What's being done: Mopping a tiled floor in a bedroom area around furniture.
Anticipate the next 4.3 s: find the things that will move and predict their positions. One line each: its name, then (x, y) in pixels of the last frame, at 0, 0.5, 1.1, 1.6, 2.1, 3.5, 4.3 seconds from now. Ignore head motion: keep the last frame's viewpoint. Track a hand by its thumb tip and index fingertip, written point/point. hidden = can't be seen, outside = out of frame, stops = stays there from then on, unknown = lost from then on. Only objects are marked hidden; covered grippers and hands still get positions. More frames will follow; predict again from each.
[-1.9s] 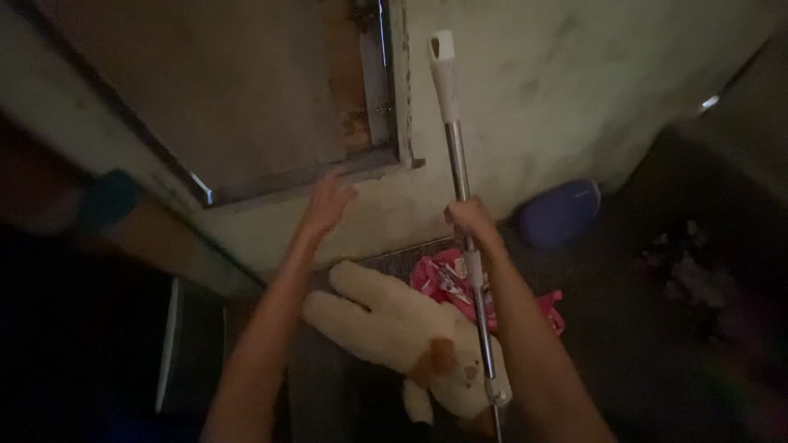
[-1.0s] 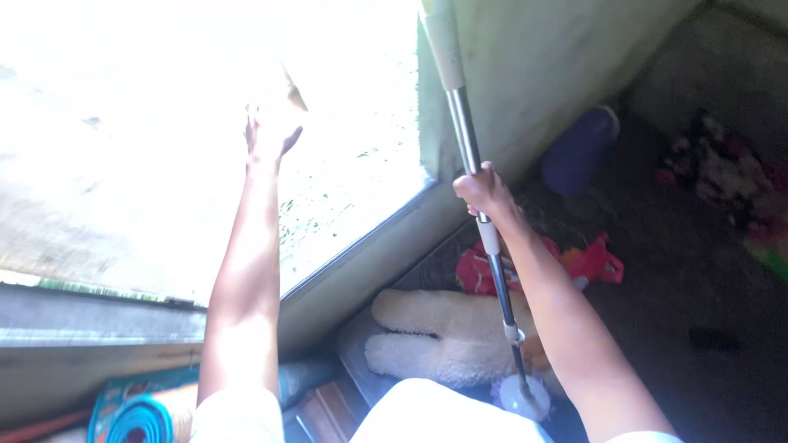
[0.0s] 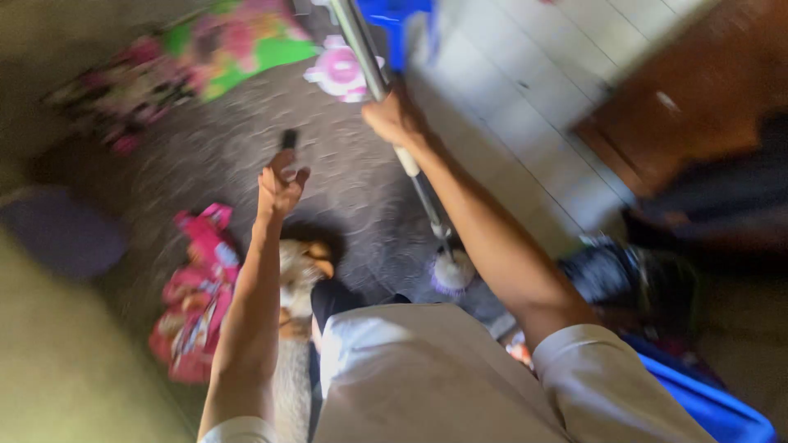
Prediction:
spin mop with metal handle and purple head: (408, 162) (591, 66) (634, 63) (647, 65) (653, 35) (657, 143) (596, 231)
green basket with dark clothes: (622, 283) (622, 283) (622, 283) (622, 283) (622, 283) (622, 283) (631, 264)
left hand: (307, 170)/(290, 150) (476, 25)/(475, 8) outside outside outside (720, 109)/(694, 126) (599, 238)/(603, 240)
right hand: (375, 101)/(369, 79) (594, 1)/(612, 4) (630, 50)/(636, 63) (652, 55)/(643, 57) (662, 27)/(656, 31) (681, 139)/(664, 144) (606, 231)/(597, 229)

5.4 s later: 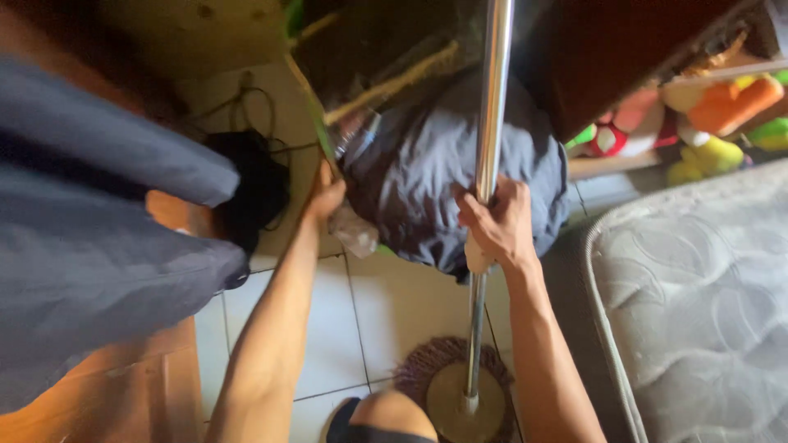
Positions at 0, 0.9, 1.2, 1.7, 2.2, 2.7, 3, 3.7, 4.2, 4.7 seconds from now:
spin mop with metal handle and purple head: (480, 246) (533, 264) outside hidden hidden hidden hidden hidden hidden hidden
green basket with dark clothes: (425, 129) (468, 147) stops
left hand: (344, 179)/(336, 151) (354, 194)/(314, 168) (274, 280)/(235, 234) unknown
right hand: (461, 190)/(472, 206) (516, 211)/(516, 222) outside/(766, 118) unknown

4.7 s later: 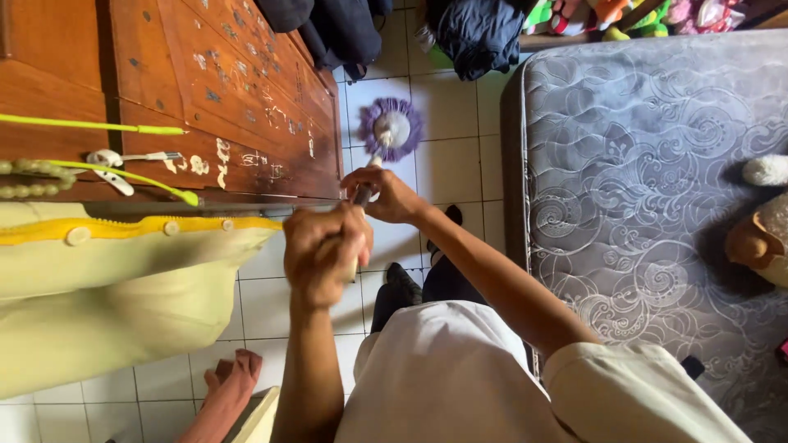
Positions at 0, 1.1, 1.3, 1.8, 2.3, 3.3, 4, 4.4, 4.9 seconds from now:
spin mop with metal handle and purple head: (366, 187) (485, 66) (464, 66) (442, 90) (532, 64) (537, 49) (413, 72) (461, 128) (392, 170)
left hand: (361, 235)/(355, 258) (504, 33)/(494, 44) (468, 30)/(468, 38) (544, 79)/(507, 85) outside outside outside/(462, 16) (510, 86)/(488, 111) (388, 188)/(390, 198)
right hand: (351, 205)/(343, 189) (454, 94)/(459, 101) (435, 95)/(446, 98) (398, 120)/(409, 119) (480, 95)/(505, 80) (482, 88)/(497, 77) (366, 113)/(380, 99) (423, 150)/(432, 141) (374, 169)/(379, 163)

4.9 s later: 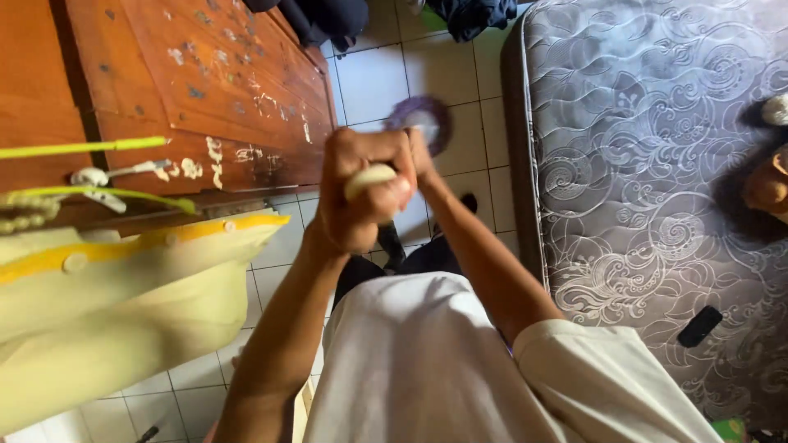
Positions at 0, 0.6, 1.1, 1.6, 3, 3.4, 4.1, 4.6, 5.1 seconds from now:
spin mop with metal handle and purple head: (396, 154) (439, 192) (547, 182) (522, 116) (556, 418) (537, 440) (452, 298) (453, 398) (414, 282)
left hand: (395, 184)/(398, 191) (483, 280)/(467, 261) (653, 272)/(612, 256) (587, 178)/(584, 154) outside outside outside/(423, 414) outside (432, 366)/(434, 384)
right hand: (376, 150)/(381, 143) (411, 182)/(418, 174) (489, 163)/(494, 168) (462, 100)/(475, 89) (504, 316)/(506, 326) (503, 349)/(503, 362) (439, 226)/(439, 233) (448, 339)/(451, 332) (455, 312)/(451, 309)

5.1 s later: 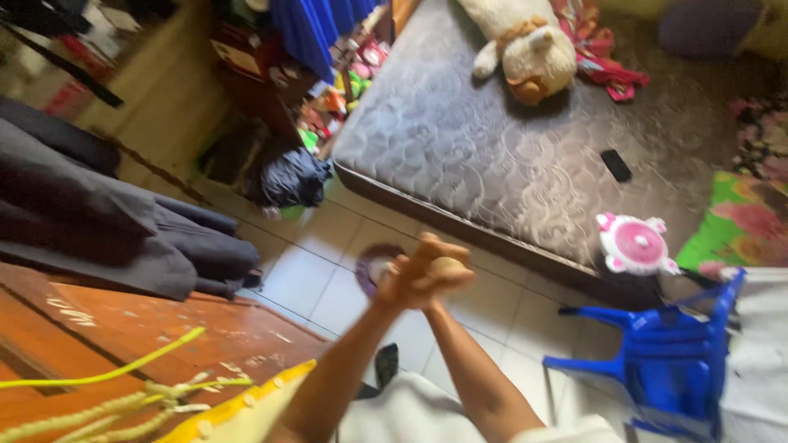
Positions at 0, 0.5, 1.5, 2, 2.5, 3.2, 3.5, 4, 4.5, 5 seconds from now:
spin mop with metal handle and purple head: (412, 273) (487, 317) (453, 313) (508, 345) (409, 328) outside outside (365, 420) outside outside
left hand: (467, 285)/(473, 283) (508, 333)/(504, 339) (505, 353)/(482, 344) (518, 362)/(509, 367) (478, 396)/(454, 381) outside outside outside outside outside
right hand: (460, 271)/(455, 272) (481, 314)/(493, 313) (439, 290)/(429, 289) (475, 340)/(484, 331) (382, 308)/(391, 304) (488, 411)/(495, 415) (426, 404)/(435, 408) (359, 388)/(364, 378) outside (422, 416)/(428, 417)

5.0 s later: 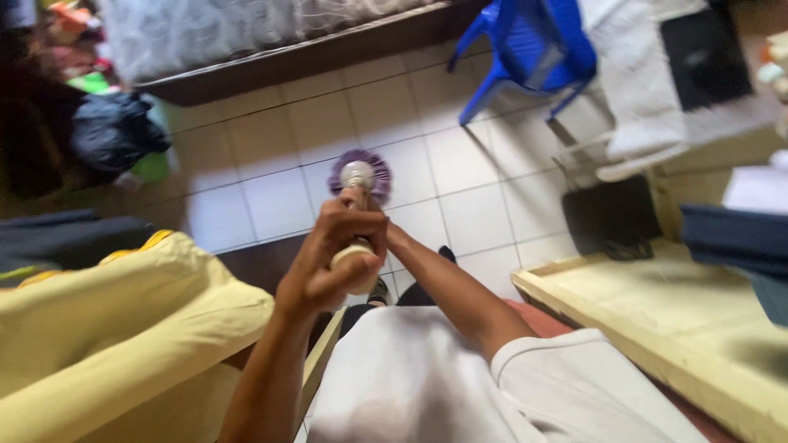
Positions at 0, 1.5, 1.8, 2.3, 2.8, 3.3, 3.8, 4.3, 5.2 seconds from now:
spin mop with metal handle and purple head: (356, 209) (540, 138) (499, 188) (463, 220) (472, 225) (488, 203) (486, 204) (472, 200) (494, 256)
blue plastic chair: (536, 43) (536, 43) (536, 43) (536, 43) (536, 43) (506, 68) (497, 80) (462, 76) (422, 99)
left hand: (364, 255)/(382, 226) (504, 127)/(503, 142) (493, 174)/(490, 184) (451, 202)/(445, 205) (448, 166)/(439, 164) (489, 108)/(477, 80) (473, 112)/(467, 103) (436, 130)/(424, 123) (428, 168)/(426, 160)
right hand: (342, 210)/(349, 208) (574, 154)/(562, 138) (497, 189)/(514, 176) (446, 234)/(447, 241) (463, 239)/(461, 249) (481, 208)/(478, 217) (482, 213)/(478, 221) (470, 210)/(469, 219) (488, 266)/(487, 275)

